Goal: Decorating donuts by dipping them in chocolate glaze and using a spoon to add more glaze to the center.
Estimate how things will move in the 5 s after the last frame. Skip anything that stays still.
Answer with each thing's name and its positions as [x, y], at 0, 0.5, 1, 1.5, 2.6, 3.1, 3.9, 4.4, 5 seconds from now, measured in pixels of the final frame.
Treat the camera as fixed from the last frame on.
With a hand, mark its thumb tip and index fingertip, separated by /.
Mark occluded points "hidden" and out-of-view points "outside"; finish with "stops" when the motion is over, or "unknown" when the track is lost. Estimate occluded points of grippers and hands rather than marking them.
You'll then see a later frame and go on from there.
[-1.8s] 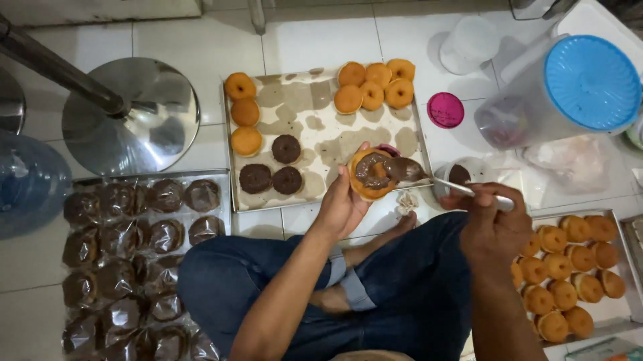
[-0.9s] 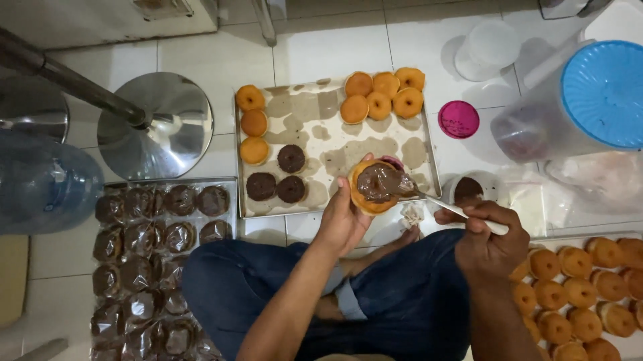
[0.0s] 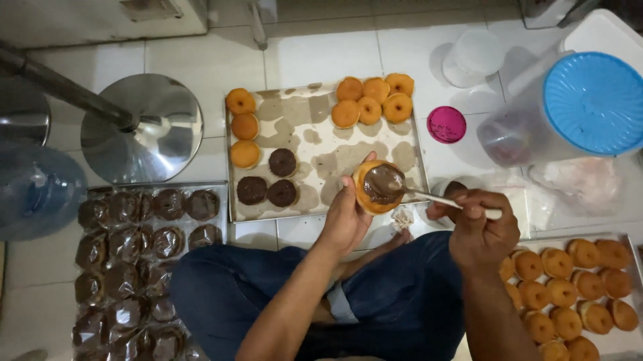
chocolate-glazed donut: [379, 187] [350, 185] [357, 189] [359, 194] [368, 204] [362, 200] [361, 194] [356, 191] [356, 190]
metal spoon: [434, 199] [402, 208] [415, 208] [421, 195] [440, 199] [437, 219] [431, 225] [419, 225] [435, 218]
left hand: [344, 176]/[370, 155] [318, 177]/[339, 154] [323, 181]/[346, 158] [333, 190]/[349, 162] [340, 206]/[362, 175] [339, 213]/[348, 171] [338, 203]/[341, 167] [338, 199]/[338, 164] [327, 191]/[344, 164]
right hand: [476, 203]/[460, 202] [445, 209]/[437, 209] [461, 210]/[448, 207] [477, 202]/[466, 199] [509, 229]/[491, 219] [492, 222]/[481, 223] [472, 239]/[464, 228] [456, 248]/[448, 234] [478, 235]/[467, 224]

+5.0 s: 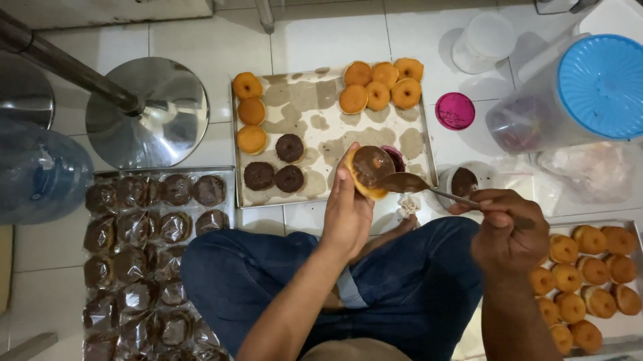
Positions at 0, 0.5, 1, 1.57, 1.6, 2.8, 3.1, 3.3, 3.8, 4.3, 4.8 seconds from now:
chocolate-glazed donut: [369, 170] [377, 174] [385, 177] [394, 183] [395, 184] [377, 189] [379, 186] stops
metal spoon: [450, 197] [459, 192] [475, 194] [460, 190] [458, 187] [496, 178] [483, 185] [485, 180] [483, 178] [479, 170] [461, 184]
left hand: [340, 170]/[356, 145] [343, 166]/[376, 147] [352, 168]/[387, 151] [359, 170]/[395, 162] [360, 170]/[395, 159] [353, 158]/[409, 176] [362, 159]/[410, 174] [365, 160]/[410, 174] [362, 158]/[413, 180] [355, 157]/[396, 178] [349, 157]/[392, 173]
right hand: [496, 211]/[483, 202] [508, 200]/[493, 197] [519, 209]/[501, 201] [500, 191]/[485, 183] [504, 184]/[488, 178] [557, 164]/[531, 166] [555, 188]/[523, 185] [559, 189]/[524, 181] [553, 170]/[520, 166] [538, 156]/[519, 161] [514, 177]/[495, 172]

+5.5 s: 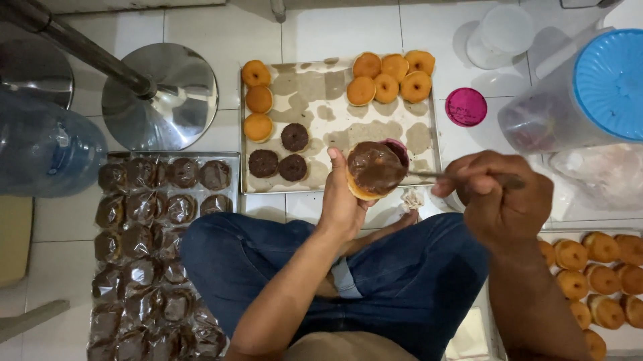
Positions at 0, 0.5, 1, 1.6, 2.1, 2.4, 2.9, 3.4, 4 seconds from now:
chocolate-glazed donut: [374, 169] [367, 167] [370, 168] [363, 183] [361, 201] [359, 207] [356, 223] [357, 236] [362, 198]
metal spoon: [438, 175] [436, 181] [427, 171] [474, 147] [447, 162] [451, 160] [467, 170] [441, 180] [460, 175]
left hand: [330, 152]/[373, 159] [324, 155]/[366, 163] [327, 157]/[368, 163] [341, 148]/[385, 174] [362, 153]/[401, 176] [362, 157]/[380, 188] [358, 166]/[381, 204] [367, 179]/[386, 211] [334, 171]/[360, 175]
right hand: [477, 171]/[467, 168] [466, 174]/[455, 181] [455, 168]/[442, 171] [541, 107]/[517, 125] [502, 131]/[478, 139] [504, 122]/[481, 139] [536, 139]/[502, 150] [499, 143]/[471, 152] [516, 146]/[502, 162]

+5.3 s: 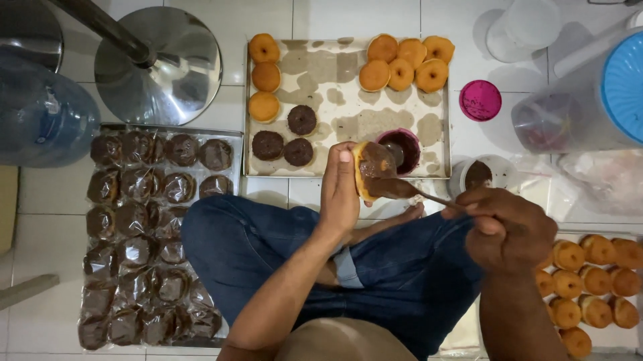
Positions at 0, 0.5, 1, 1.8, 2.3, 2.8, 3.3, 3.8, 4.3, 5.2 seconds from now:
chocolate-glazed donut: [373, 171] [368, 167] [348, 175] [452, 170] [567, 174] [586, 211] [546, 207] [491, 192] [484, 187] [482, 191]
metal spoon: [438, 201] [448, 181] [410, 148] [412, 153] stops
clear tub of chocolate sprinkles: [477, 178] [477, 178] [477, 178] [477, 178] [502, 188] [476, 185] [479, 199] [476, 199] [481, 200] [487, 199]
left hand: [344, 152]/[363, 152] [336, 149]/[364, 149] [322, 141]/[344, 164] [435, 141]/[455, 157] [513, 144]/[523, 151] [462, 171]/[459, 164] [477, 180]/[478, 172] [465, 182]/[466, 174] [463, 183]/[464, 175] [470, 183]/[469, 175]
right hand: [483, 219]/[472, 206] [512, 187]/[492, 186] [418, 146]/[419, 145] [474, 189]/[470, 175] [588, 185]/[583, 175] [601, 225]/[605, 217] [562, 212]/[568, 204] [492, 192]/[496, 187] [476, 192]/[477, 194] [474, 191]/[482, 185]

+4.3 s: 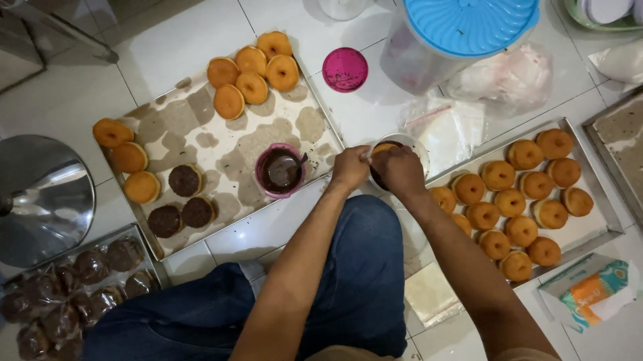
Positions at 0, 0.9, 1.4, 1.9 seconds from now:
right hand: [380, 163]/[384, 164] [379, 163]/[384, 153] [389, 175]/[384, 160] [382, 170]/[385, 172]

